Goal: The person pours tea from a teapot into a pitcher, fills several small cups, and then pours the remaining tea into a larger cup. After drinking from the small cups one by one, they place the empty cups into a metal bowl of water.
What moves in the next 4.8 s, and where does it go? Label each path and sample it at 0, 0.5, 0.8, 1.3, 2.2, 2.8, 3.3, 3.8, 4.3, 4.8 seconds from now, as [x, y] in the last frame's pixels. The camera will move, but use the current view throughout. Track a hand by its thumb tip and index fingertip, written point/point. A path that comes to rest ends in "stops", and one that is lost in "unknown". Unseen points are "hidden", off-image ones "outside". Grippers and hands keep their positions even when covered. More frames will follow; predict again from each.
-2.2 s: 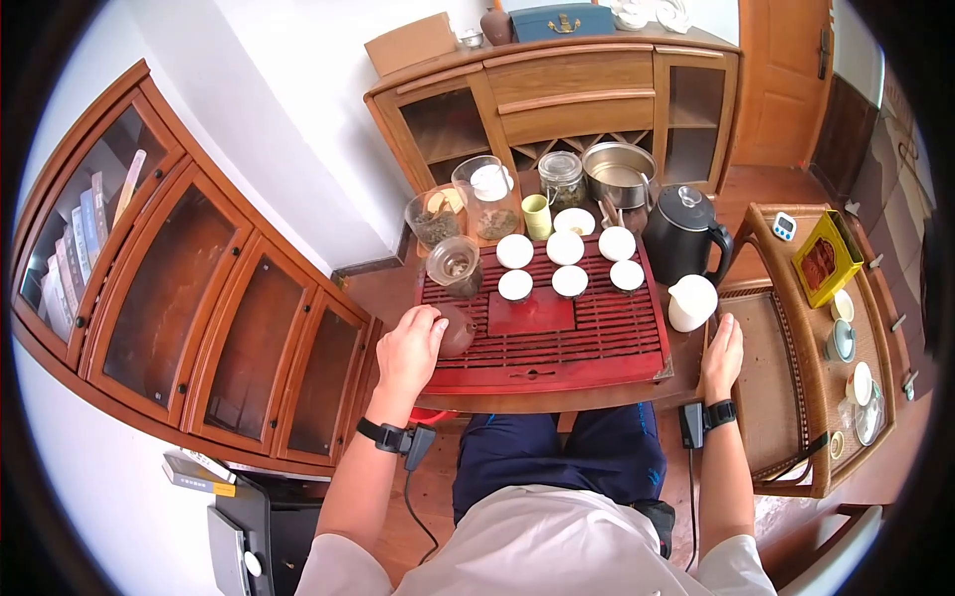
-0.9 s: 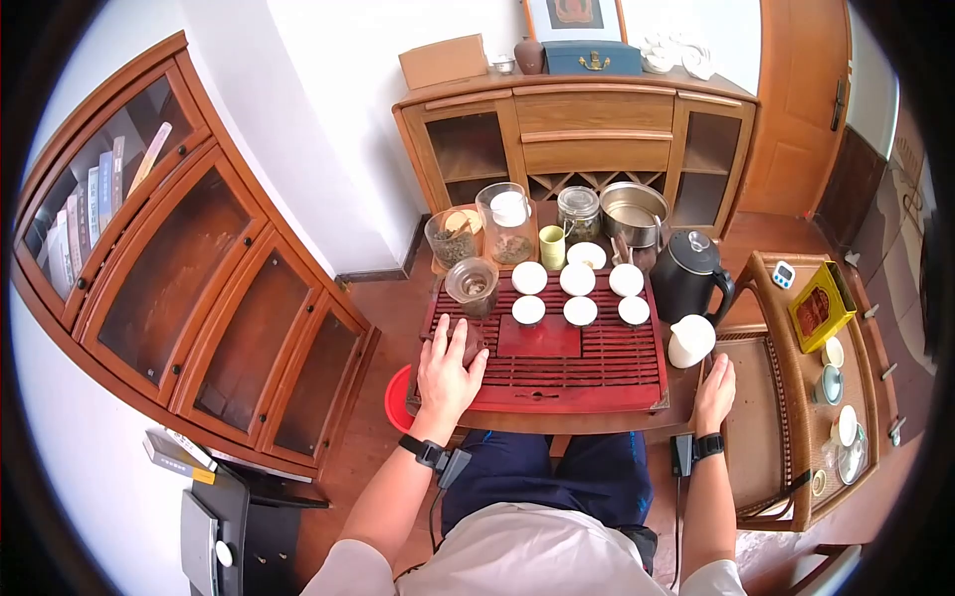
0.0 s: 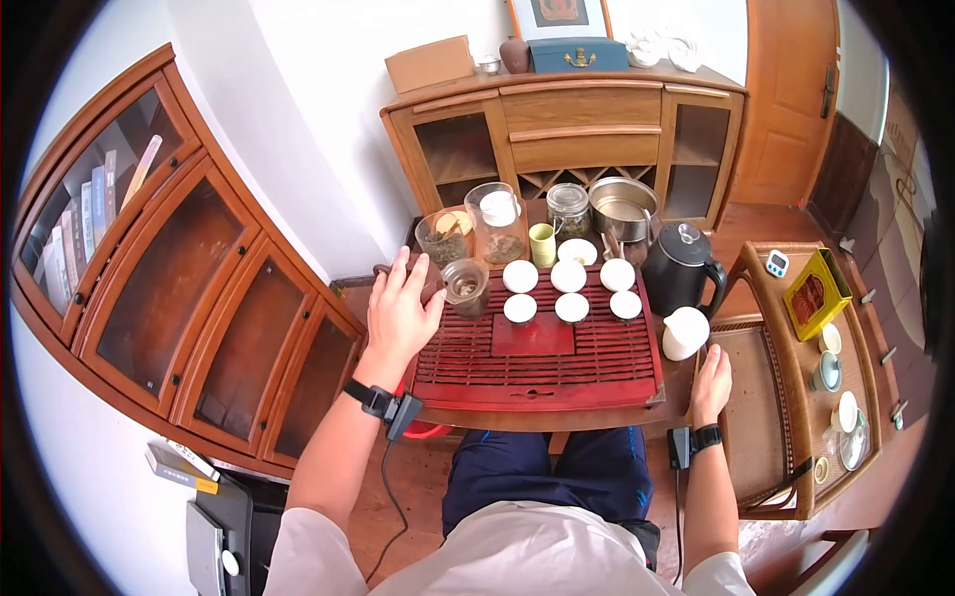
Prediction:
small brown clay teapot: [416, 280] [422, 251] [427, 245] [434, 241] stops
left hand: [437, 293]/[420, 257] [441, 280]/[439, 242] [440, 276]/[444, 239] [447, 276]/[454, 240] [441, 273]/[455, 241] [441, 273]/[459, 243] [444, 273]/[461, 244] [442, 265]/[461, 241] stops

